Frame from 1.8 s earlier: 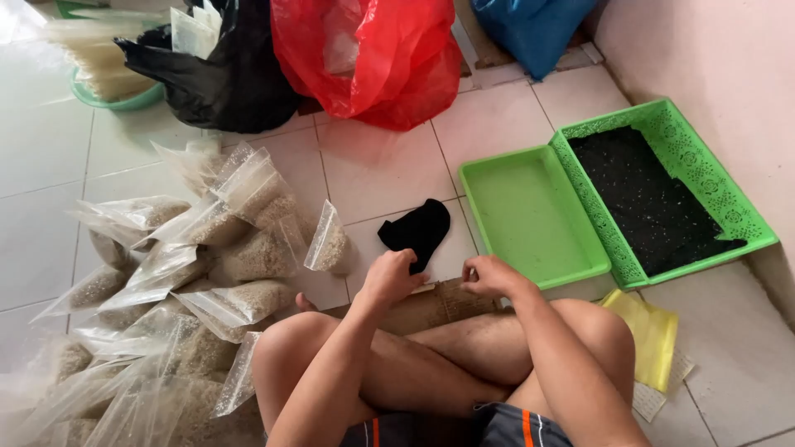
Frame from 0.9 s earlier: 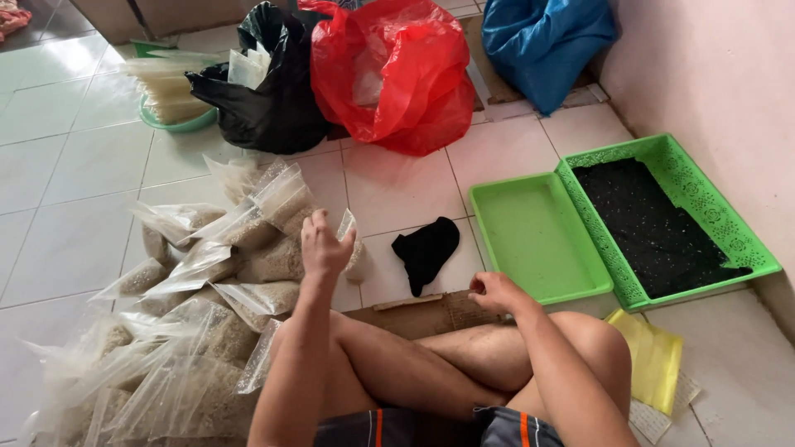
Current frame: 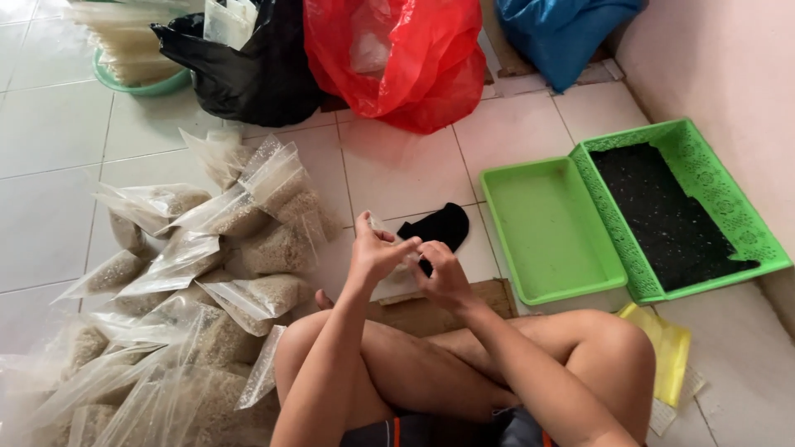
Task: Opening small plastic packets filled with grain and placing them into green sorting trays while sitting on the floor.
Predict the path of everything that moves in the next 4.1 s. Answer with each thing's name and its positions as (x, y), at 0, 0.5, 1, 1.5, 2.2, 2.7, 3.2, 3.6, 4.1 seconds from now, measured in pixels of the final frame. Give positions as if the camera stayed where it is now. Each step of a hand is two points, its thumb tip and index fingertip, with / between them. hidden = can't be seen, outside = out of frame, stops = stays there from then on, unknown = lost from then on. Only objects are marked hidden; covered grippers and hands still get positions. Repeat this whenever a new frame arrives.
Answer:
small clear zip packet of grain: (390, 251) (404, 240) (401, 227) (406, 241) (400, 221) (405, 207) (401, 208) (406, 197) hidden
small black cloth: (439, 230) (439, 230) (457, 238) (474, 257) (419, 222) (418, 230) (419, 219) (418, 221) (419, 214)
left hand: (414, 244)/(365, 216) (380, 232)/(376, 239) (395, 234)/(393, 242) (405, 240)/(396, 234) (395, 220)/(407, 222) (389, 188)/(402, 200) (380, 186)/(424, 194) (374, 192)/(417, 197) (369, 199)/(416, 198)
right hand: (404, 261)/(414, 257) (448, 248)/(445, 216) (472, 225)/(466, 218) (486, 229)/(471, 238) (397, 266)/(394, 234) (393, 278)/(389, 235) (389, 276)/(387, 228) (389, 279)/(384, 229) (388, 284)/(391, 221)

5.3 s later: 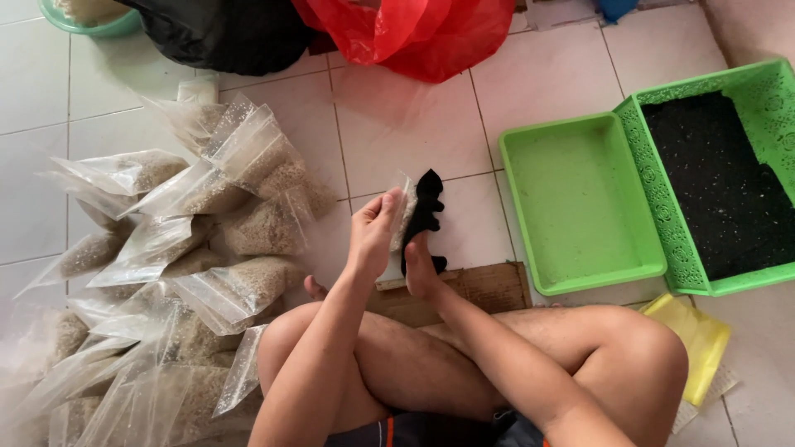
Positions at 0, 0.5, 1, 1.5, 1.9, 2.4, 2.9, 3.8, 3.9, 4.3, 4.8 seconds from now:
small clear zip packet of grain: (402, 217) (388, 222) (380, 189) (379, 192) (398, 195) (409, 191) (401, 189) (448, 213) (440, 212) (413, 202) (428, 214)
small black cloth: (425, 214) (426, 217) (437, 209) (426, 221) (432, 214) (433, 219) (426, 223) (430, 269) (430, 270) (469, 229) (467, 198)
left hand: (387, 194)/(397, 189) (378, 278)/(369, 211) (377, 197)/(395, 191) (344, 199)/(407, 190) (380, 211)/(421, 214) (368, 210)/(415, 205) (362, 203)/(404, 199) (411, 185)/(417, 189) (397, 188)/(410, 193) (391, 197)/(400, 190) (419, 208)/(430, 212)
right hand: (406, 237)/(411, 203) (411, 223)/(417, 210) (422, 267)/(409, 227) (394, 309)/(394, 235) (412, 282)/(413, 217) (400, 305)/(402, 237) (389, 323)/(393, 245) (488, 198)/(447, 193) (481, 203)/(447, 198) (507, 199)/(490, 196) (443, 224)/(450, 199)

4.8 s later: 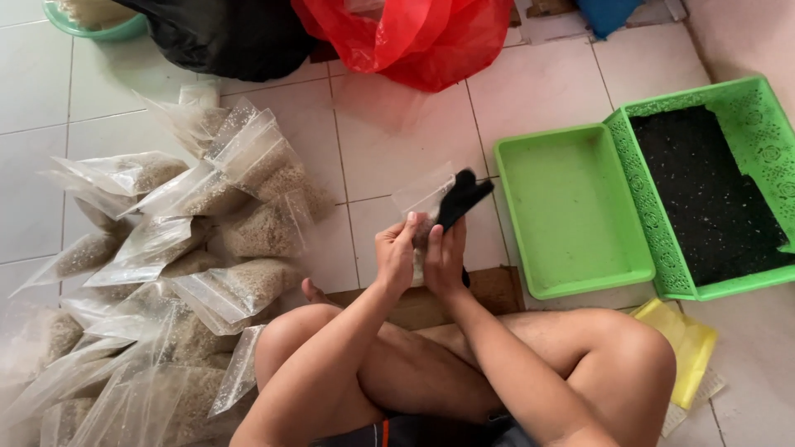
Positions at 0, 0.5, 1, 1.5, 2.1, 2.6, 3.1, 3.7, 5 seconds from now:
small clear zip packet of grain: (422, 217) (437, 220) (439, 230) (438, 236) (445, 236) (436, 243) (433, 232) (427, 253) (439, 215)
small black cloth: (461, 202) (463, 211) (448, 200) (450, 205) (476, 188) (446, 211) (444, 206) (439, 222) (449, 238)
left hand: (414, 211)/(425, 215) (433, 220)/(440, 229) (460, 240)/(439, 204) (436, 232)/(435, 224) (437, 225)/(439, 227) (437, 222)/(440, 231) (439, 217)/(439, 222) (436, 208)/(442, 220) (446, 237)/(427, 184)
right hand: (438, 228)/(444, 204) (458, 205)/(450, 207) (462, 197)/(447, 209) (461, 200)/(448, 202) (503, 195)/(492, 181) (450, 246)/(466, 237) (462, 241)/(469, 245) (429, 256)/(443, 260) (459, 223)/(456, 231)

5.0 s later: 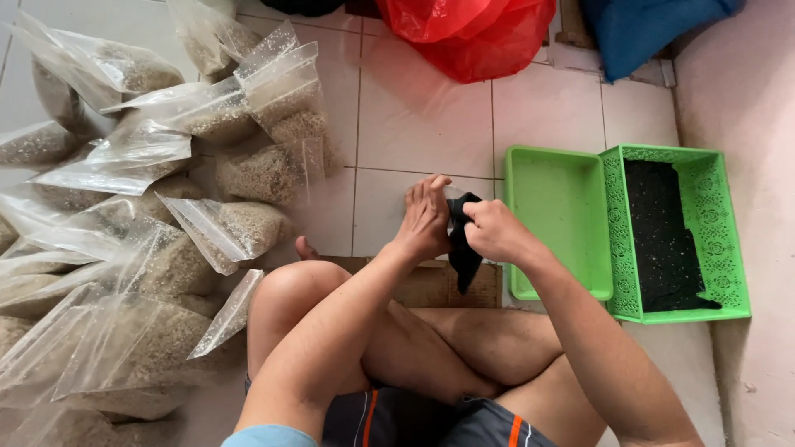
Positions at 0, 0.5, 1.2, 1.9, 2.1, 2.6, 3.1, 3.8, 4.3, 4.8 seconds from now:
small clear zip packet of grain: (450, 214) (449, 205) (448, 207) (451, 202) (452, 202) (464, 213) (465, 207) stops
small black cloth: (463, 238) (459, 238) (466, 222) (485, 198) (486, 205) (479, 199) (480, 198) (480, 231) (475, 229) (484, 220)
left hand: (447, 236)/(450, 180) (441, 224)/(443, 182) (447, 185)/(452, 185) (446, 183)/(451, 184) (446, 181)/(454, 183) (466, 246)/(459, 159) (469, 237)/(453, 158) (464, 247)/(465, 163) (466, 247)/(466, 167) (466, 245)/(467, 174)
right hand: (479, 227)/(471, 234) (485, 230)/(467, 236) (463, 224)/(475, 222) (486, 224)/(499, 221) (488, 232)/(500, 225) (501, 209)/(492, 214) (499, 207)/(489, 213) (494, 231)/(490, 239) (488, 240)/(487, 239) (486, 247)/(494, 236)

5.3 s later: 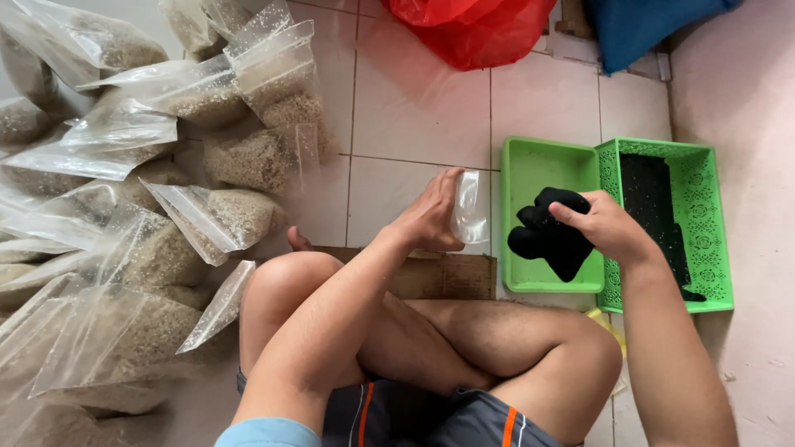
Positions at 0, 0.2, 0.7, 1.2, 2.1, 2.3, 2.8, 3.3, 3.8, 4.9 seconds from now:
small clear zip packet of grain: (468, 209) (470, 212) (472, 218) (474, 219) (455, 229) (451, 226) (450, 213) stops
small black cloth: (551, 233) (529, 232) (491, 230) (491, 228) (480, 239) (476, 235) (527, 241) (497, 234) (465, 216) (468, 222)
left hand: (459, 244)/(461, 165) (462, 253)/(464, 170) (465, 253)/(471, 179) (471, 263)/(477, 176) (465, 189)/(464, 190) (464, 191)/(464, 191) (447, 177)/(450, 175) (468, 248)/(452, 162) (460, 243)/(448, 162) (448, 244)/(447, 164)
right hand: (549, 210)/(562, 227) (538, 196)/(540, 221) (493, 186)/(486, 200) (497, 192)/(491, 196) (468, 221)/(475, 228) (466, 214)/(474, 219) (565, 203)/(550, 221) (529, 203)/(510, 211) (460, 219)/(466, 239) (459, 250)/(472, 246)

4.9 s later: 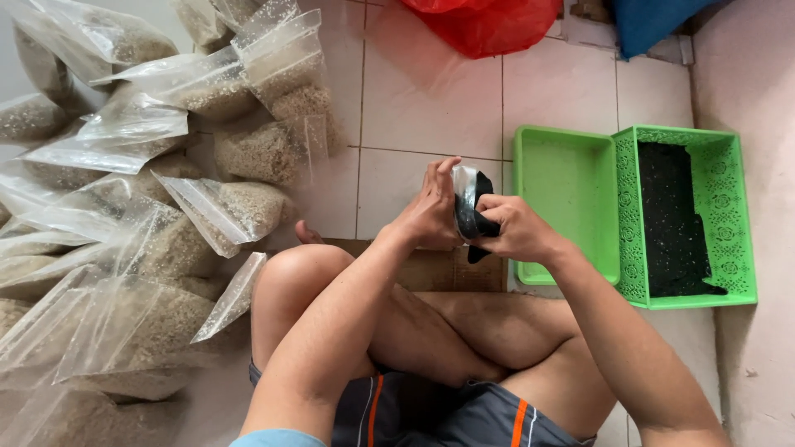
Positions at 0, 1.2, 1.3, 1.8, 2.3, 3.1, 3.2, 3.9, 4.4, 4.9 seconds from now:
small clear zip packet of grain: (463, 201) (462, 207) (456, 205) (444, 202) (458, 207) (618, 276) (630, 281) (517, 197) (477, 201) (457, 191)
small black cloth: (478, 215) (502, 208) (485, 204) (482, 215) (484, 222) (511, 255) (481, 265) (481, 273) (477, 269) (505, 256)
left hand: (459, 237)/(458, 158) (471, 244)/(457, 158) (463, 239)/(448, 156) (456, 234)/(433, 219) (459, 209)/(448, 214) (633, 269)/(611, 270) (651, 267)/(626, 264) (555, 246)/(521, 187) (539, 248)/(532, 193) (490, 232)/(484, 172)
right hand: (469, 244)/(482, 239) (536, 190)/(507, 196) (519, 195)/(490, 186) (517, 212)/(489, 195) (522, 215)/(499, 203) (537, 258)/(503, 213) (522, 240)/(486, 225) (527, 238)/(490, 240) (506, 221)/(484, 228) (525, 225)/(502, 230)

